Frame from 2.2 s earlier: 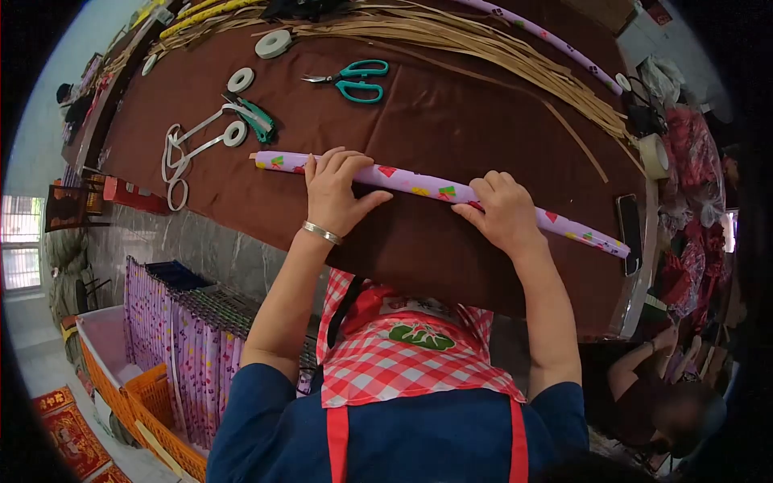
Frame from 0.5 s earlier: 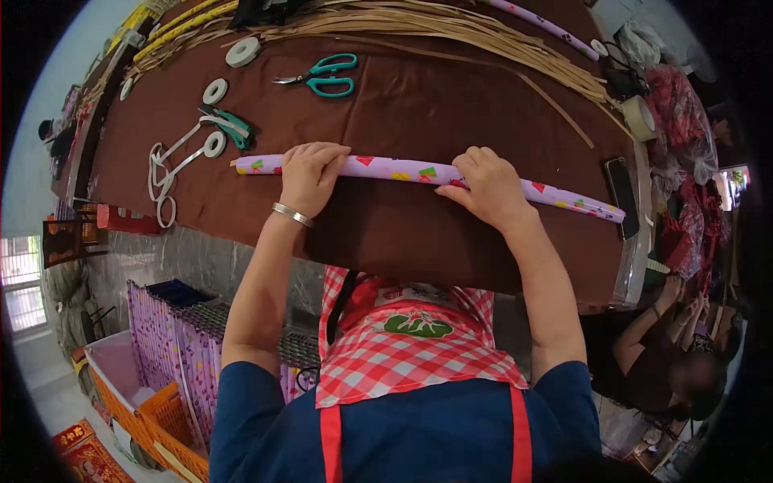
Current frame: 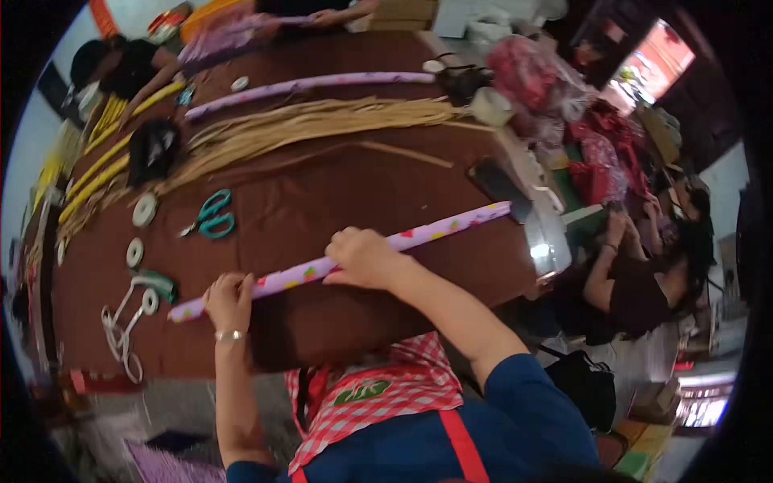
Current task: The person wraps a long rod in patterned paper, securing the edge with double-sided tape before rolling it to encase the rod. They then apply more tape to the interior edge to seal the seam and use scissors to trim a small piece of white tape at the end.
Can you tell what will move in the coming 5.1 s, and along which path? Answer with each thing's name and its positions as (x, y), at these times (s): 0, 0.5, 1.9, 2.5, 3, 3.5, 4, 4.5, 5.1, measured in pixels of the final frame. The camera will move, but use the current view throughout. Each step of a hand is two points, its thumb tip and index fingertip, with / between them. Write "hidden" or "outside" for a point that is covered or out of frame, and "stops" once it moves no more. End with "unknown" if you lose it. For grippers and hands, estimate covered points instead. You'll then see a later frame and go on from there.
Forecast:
rod wrapped in purple patterned paper: (312, 269) (330, 263) (291, 289) (289, 291) (304, 286) (287, 291) (259, 300) stops
left hand: (249, 278)/(245, 282) (270, 296)/(264, 274) (255, 313)/(240, 286) (372, 298)/(357, 257) (396, 291)/(384, 248) (396, 290)/(382, 248) (236, 323)/(207, 299) (171, 336)/(149, 322) (163, 331)/(154, 326)
right hand: (329, 283)/(339, 259) (329, 284)/(337, 259) (386, 274)/(386, 249) (385, 270)/(386, 247) (400, 267)/(401, 227) (392, 274)/(393, 236) (392, 268)/(386, 232) stops

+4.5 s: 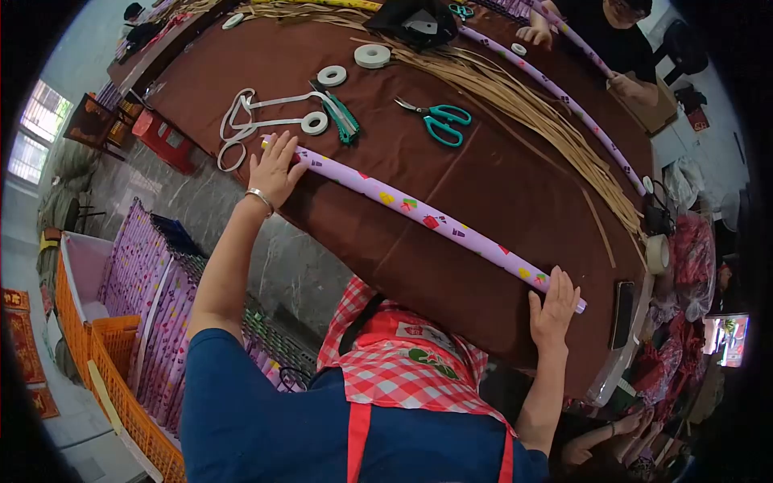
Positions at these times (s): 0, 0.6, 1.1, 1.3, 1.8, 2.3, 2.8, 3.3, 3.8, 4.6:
rod wrapped in purple patterned paper: (429, 219) (427, 221) (428, 222) (426, 223) (431, 227) (428, 221) (517, 132) (531, 136) stops
left hand: (304, 167)/(293, 138) (300, 156)/(293, 145) (296, 154)/(292, 146) (299, 156)/(295, 149) (421, 201)/(420, 172) (300, 184)/(278, 154) (268, 271)/(255, 267) (205, 314)/(199, 310) (198, 321)/(193, 314) (78, 137)/(97, 102)
right hand: (533, 295)/(554, 269) (532, 293)/(554, 268) (533, 292)/(554, 269) (533, 293)/(555, 270) (499, 271)/(516, 251) (506, 267)/(521, 250) (577, 209)/(586, 200) (455, 231)/(457, 217) (452, 228)/(455, 217) (411, 303)/(419, 291)

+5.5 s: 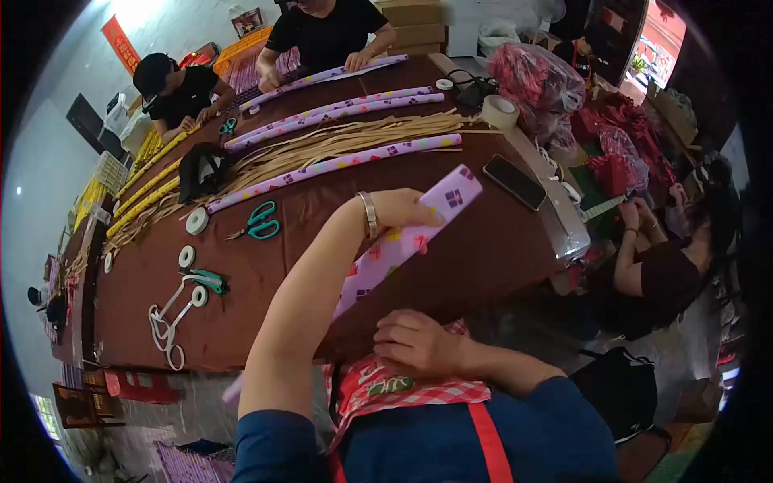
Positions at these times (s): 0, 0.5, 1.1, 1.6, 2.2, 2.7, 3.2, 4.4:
purple patterned paper roll with loose flap: (372, 268) (319, 297) (296, 217) (277, 206) (258, 134) (365, 264) (361, 274) (334, 289)
left hand: (444, 224)/(439, 227) (459, 274)/(456, 269) (351, 251)/(357, 244) (284, 221)/(283, 220) (264, 161)/(251, 131) (334, 284)/(335, 270) (340, 299)/(331, 281) (328, 270)/(322, 266)
right hand: (383, 360)/(379, 347) (386, 295)/(369, 278) (405, 246)/(397, 220) (382, 247)/(380, 217) (362, 295)/(356, 260) (396, 280)/(396, 253) (406, 276)/(408, 256) (399, 264)/(403, 255)

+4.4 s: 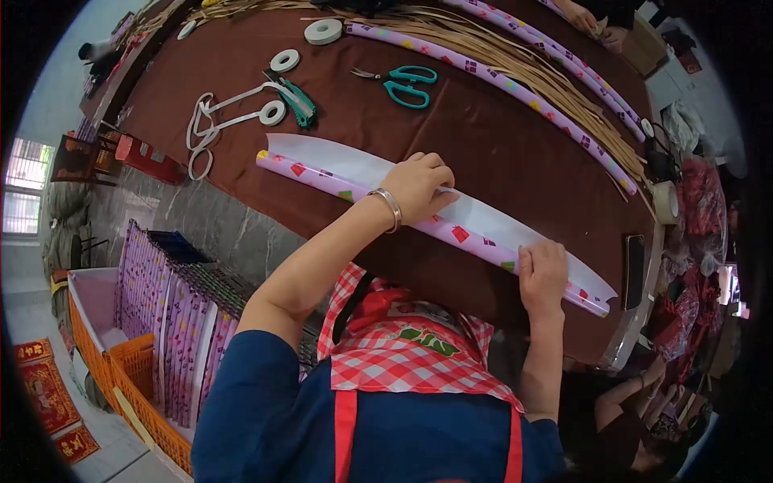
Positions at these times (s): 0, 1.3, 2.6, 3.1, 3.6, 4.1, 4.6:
purple patterned paper roll with loose flap: (441, 221) (430, 223) (472, 247) (466, 262) stops
white double-sided tape roll: (273, 112) (273, 111) (547, 243) (533, 257) stops
left hand: (450, 198)/(447, 187) (307, 120)/(304, 118) (546, 247)/(542, 252) (533, 272)/(533, 265) (535, 270)/(533, 265) (532, 265)/(535, 262) (532, 264)/(535, 261)
right hand: (518, 255)/(528, 250) (499, 269)/(515, 255) (547, 282)/(564, 274) (573, 271)/(579, 259) (567, 268)/(568, 255) (561, 269)/(569, 256) (586, 256)/(590, 253)

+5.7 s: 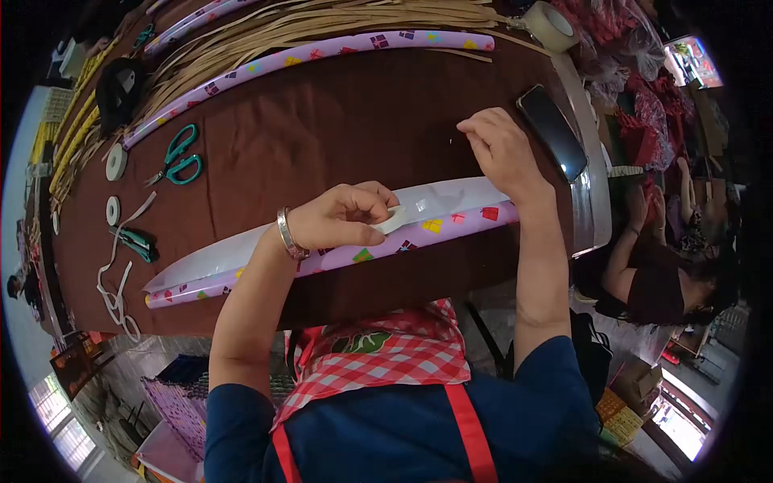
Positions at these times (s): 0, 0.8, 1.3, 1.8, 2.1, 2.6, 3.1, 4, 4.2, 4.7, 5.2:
purple patterned paper roll with loose flap: (350, 251) (350, 251) (350, 251) (350, 251) (350, 251) (376, 245) (383, 252) (380, 259) stops
white double-sided tape roll: (388, 220) (393, 220) (393, 221) (394, 221) (393, 220) (389, 210) (388, 206) (374, 196) (373, 194) (374, 194) (369, 197)
left hand: (375, 246)/(376, 237) (381, 248)/(387, 239) (382, 251)/(392, 239) (387, 251)/(391, 234) (392, 245)/(385, 239) (390, 219)/(383, 224) (394, 226)/(382, 213) (382, 214)/(371, 202) (383, 214)/(370, 202) (384, 214)/(370, 201) (380, 215)/(362, 203)
right hand: (471, 135)/(467, 126) (467, 184)/(462, 169) (437, 213)/(442, 205) (441, 212)/(448, 208) (497, 192)/(499, 190) (530, 180)/(530, 179) stops

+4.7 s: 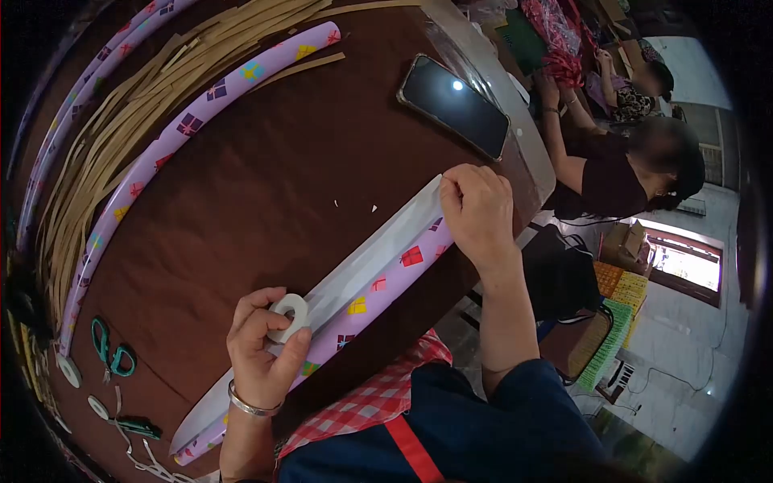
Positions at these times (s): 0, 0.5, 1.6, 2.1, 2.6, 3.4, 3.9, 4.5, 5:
white double-sided tape roll: (286, 316) (284, 323) (264, 323) (264, 322) (265, 324) (268, 323) (273, 322) stops
left hand: (308, 332)/(287, 326) (306, 335)/(282, 333) (286, 321)/(266, 332) (288, 321)/(268, 331) (291, 323)/(268, 335) (290, 325)/(272, 327) stops
right hand: (448, 181)/(450, 185) (447, 181)/(450, 183) (447, 176)/(450, 179) (445, 180)/(446, 179) (421, 207)/(441, 183) (413, 208)/(441, 184) (414, 204)/(442, 183) (346, 339)/(335, 311) (344, 345)/(329, 314)

